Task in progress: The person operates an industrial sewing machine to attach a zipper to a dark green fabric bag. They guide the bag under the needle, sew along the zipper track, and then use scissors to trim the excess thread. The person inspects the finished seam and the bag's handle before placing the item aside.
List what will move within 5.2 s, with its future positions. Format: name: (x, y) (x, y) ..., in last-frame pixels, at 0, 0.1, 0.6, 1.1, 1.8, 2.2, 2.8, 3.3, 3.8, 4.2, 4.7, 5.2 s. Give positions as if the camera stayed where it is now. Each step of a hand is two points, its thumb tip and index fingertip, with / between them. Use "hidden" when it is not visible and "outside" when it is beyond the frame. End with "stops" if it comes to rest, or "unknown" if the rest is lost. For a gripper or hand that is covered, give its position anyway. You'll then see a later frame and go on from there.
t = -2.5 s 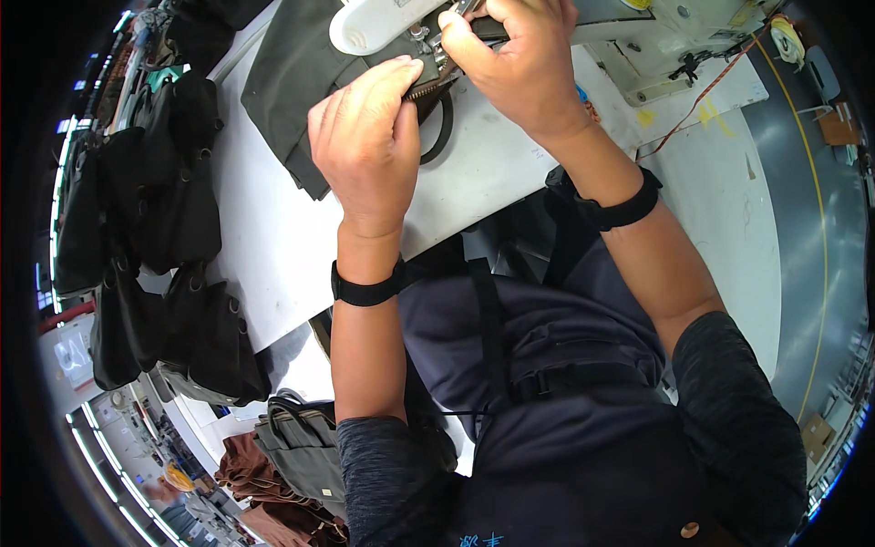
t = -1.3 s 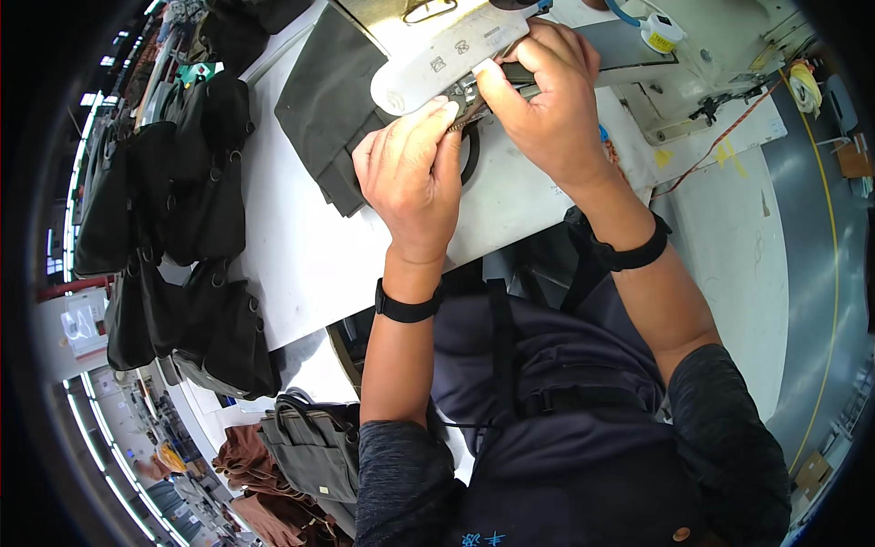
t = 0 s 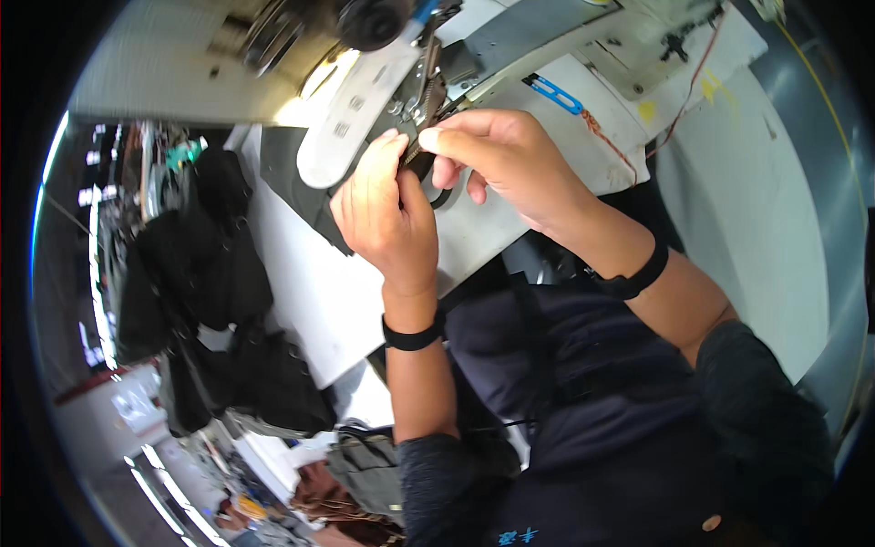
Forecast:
dark green fabric bag with zipper: (314, 198) (314, 203) (312, 204) (309, 199) (309, 184) stops
left hand: (397, 164)/(402, 137) (395, 166)/(401, 139) (402, 163)/(407, 139) (401, 155)/(402, 132) (412, 144)/(412, 134) (407, 150)/(411, 131) (407, 150)/(411, 130) (408, 149)/(409, 134) (408, 148)/(410, 137) (405, 148)/(408, 137) (402, 144)/(406, 134) (402, 140)/(404, 131)
right hand: (436, 135)/(426, 151) (426, 136)/(421, 154) (427, 131)/(422, 146) (428, 125)/(423, 136) (442, 107)/(411, 93) (441, 108)/(436, 101) (427, 100)/(414, 99) (419, 95)/(421, 112) (425, 90)/(423, 103) (424, 89)/(427, 105) (419, 92)/(422, 101) (419, 91)/(419, 101)

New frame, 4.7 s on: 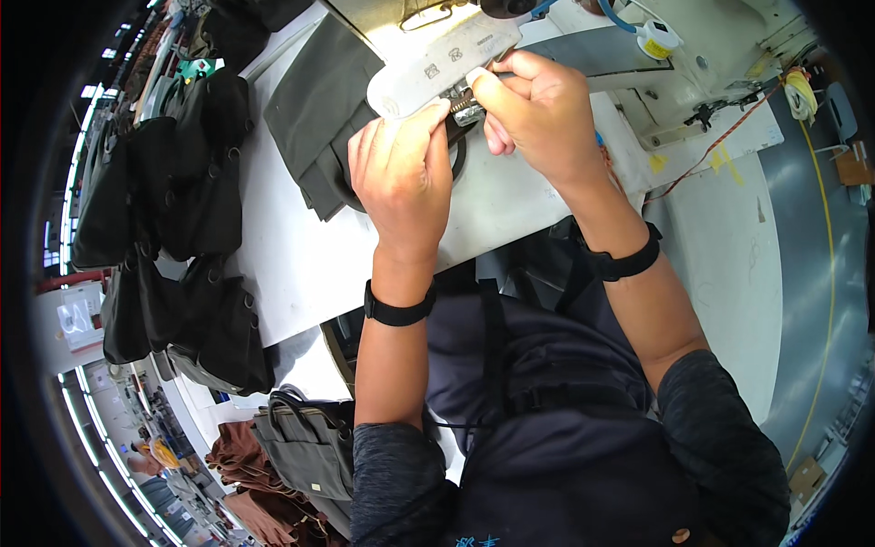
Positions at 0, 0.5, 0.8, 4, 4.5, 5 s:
dark green fabric bag with zipper: (328, 118) (328, 122) (329, 122) (329, 122) (391, 140) (366, 157)
left hand: (434, 120)/(442, 111) (435, 116)/(441, 108) (433, 115)/(442, 107) (427, 122)/(441, 100) (385, 95)/(385, 74) (442, 59)/(478, 34)

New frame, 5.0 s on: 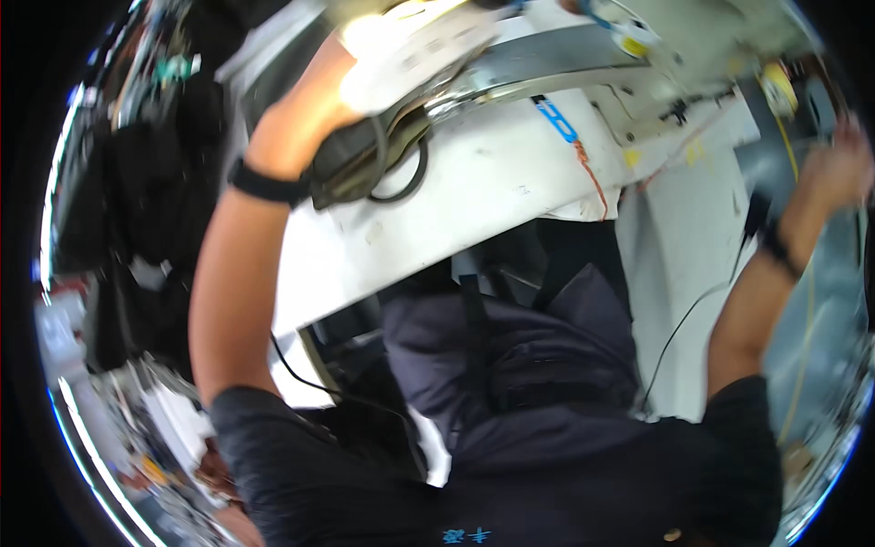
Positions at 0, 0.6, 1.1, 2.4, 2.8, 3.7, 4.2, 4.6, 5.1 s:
dark green fabric bag with zipper: (344, 150) (344, 171) (399, 233) (423, 242) (430, 245) (422, 243) (416, 240) stops
left hand: (424, 51)/(462, 28) (447, 49)/(482, 11) (387, 114)/(381, 108) (407, 105)/(387, 101) (416, 120)/(381, 114) (412, 97)/(403, 84) (407, 92)/(409, 85) (405, 92)/(407, 88) (389, 94)/(375, 97)
right hand: (857, 166)/(846, 132) (473, 52)/(459, 65) (468, 73)/(459, 70) (450, 141)/(441, 137) (455, 141)/(449, 141) (460, 151)/(450, 148) (461, 164)/(456, 176) (480, 162)/(473, 192) (489, 159)/(486, 187)

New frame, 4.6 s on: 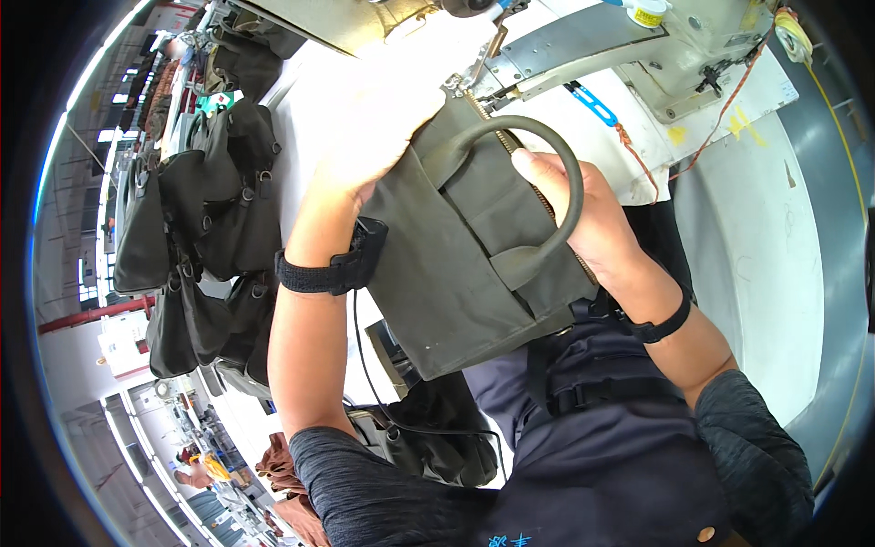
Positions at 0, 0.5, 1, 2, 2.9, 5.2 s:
dark green fabric bag with zipper: (465, 238) (468, 238) (467, 242) (446, 229) (422, 237) (408, 190)
left hand: (435, 103)/(437, 100) (422, 107)/(411, 111) (435, 104)/(417, 112) (424, 79)/(434, 58) (452, 74)/(451, 49) (479, 227)/(442, 158)
right hand: (514, 159)/(513, 189) (522, 155)/(525, 183) (510, 166)/(514, 191) (494, 148)/(533, 182) (507, 127)/(504, 142) unknown

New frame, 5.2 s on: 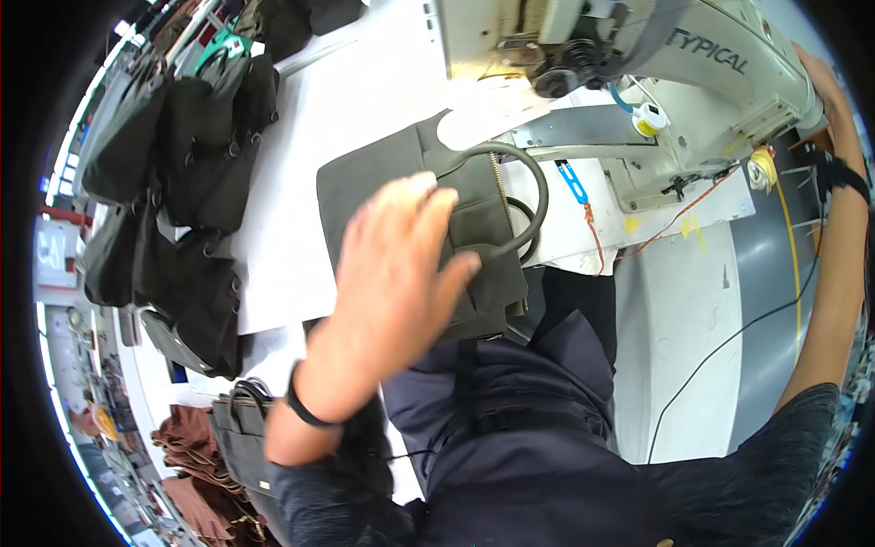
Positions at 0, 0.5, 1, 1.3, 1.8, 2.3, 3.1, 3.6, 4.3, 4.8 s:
dark green fabric bag with zipper: (410, 205) (414, 231) (397, 197) (384, 155) (368, 152) (350, 149) stops
small round metal bobbin cover: hidden hidden hidden (488, 158) (488, 158) (488, 158) (467, 153) (475, 153) (440, 230) (448, 209)
left hand: (458, 256)/(451, 189) (514, 258)/(468, 174) (410, 252)/(418, 182) (405, 224)/(393, 172) (427, 183)/(434, 126) (362, 229)/(353, 179) (505, 162)/(493, 136) (497, 167)/(481, 139) (457, 244)/(451, 201) (434, 195)/(430, 173)

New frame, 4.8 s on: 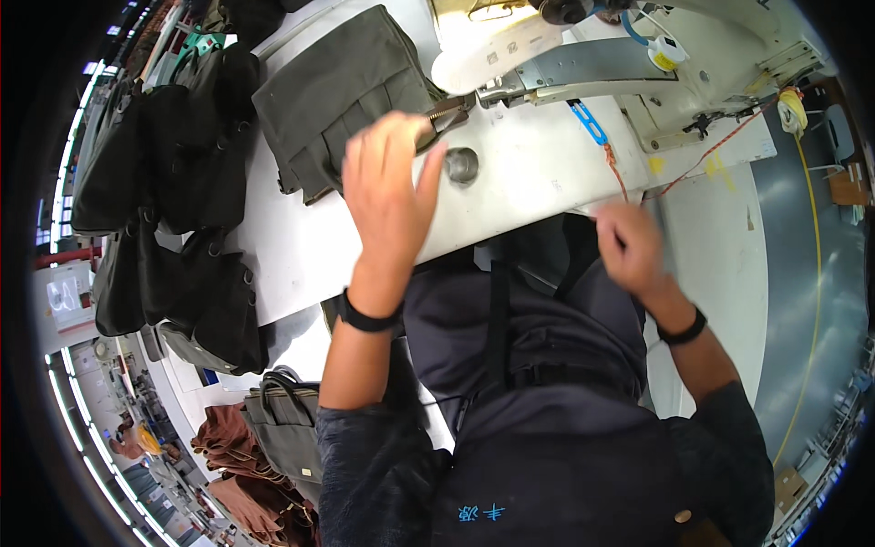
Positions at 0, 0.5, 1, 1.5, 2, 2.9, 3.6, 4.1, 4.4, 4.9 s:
dark green fabric bag with zipper: (344, 103) (338, 112) (335, 112) (342, 111) (315, 130) (359, 204) (364, 250) stops
small round metal bobbin cover: (461, 165) (461, 165) (461, 165) (461, 165) (441, 152) (508, 127) (480, 175) (488, 149) (486, 137) (486, 137)
blue thread snips: (588, 122) (575, 112) (461, 132) (519, 136) (579, 114) stops
left hand: (440, 149)/(431, 126) (436, 125)/(445, 106) (406, 149)/(392, 114) (388, 186)/(352, 146) (383, 170)/(372, 171) (418, 142)/(417, 120) (415, 158)/(415, 154) (411, 161)/(413, 157) (413, 159)/(412, 161) (416, 160)/(417, 164)
right hand: (601, 221)/(596, 212) (575, 118)/(572, 101) (456, 140)/(458, 130) (498, 133)/(506, 112) (439, 174)/(449, 132) (514, 149)/(515, 113) (481, 171)/(489, 133) (483, 177)/(492, 124) (432, 188)/(432, 177) (429, 173)/(426, 163)

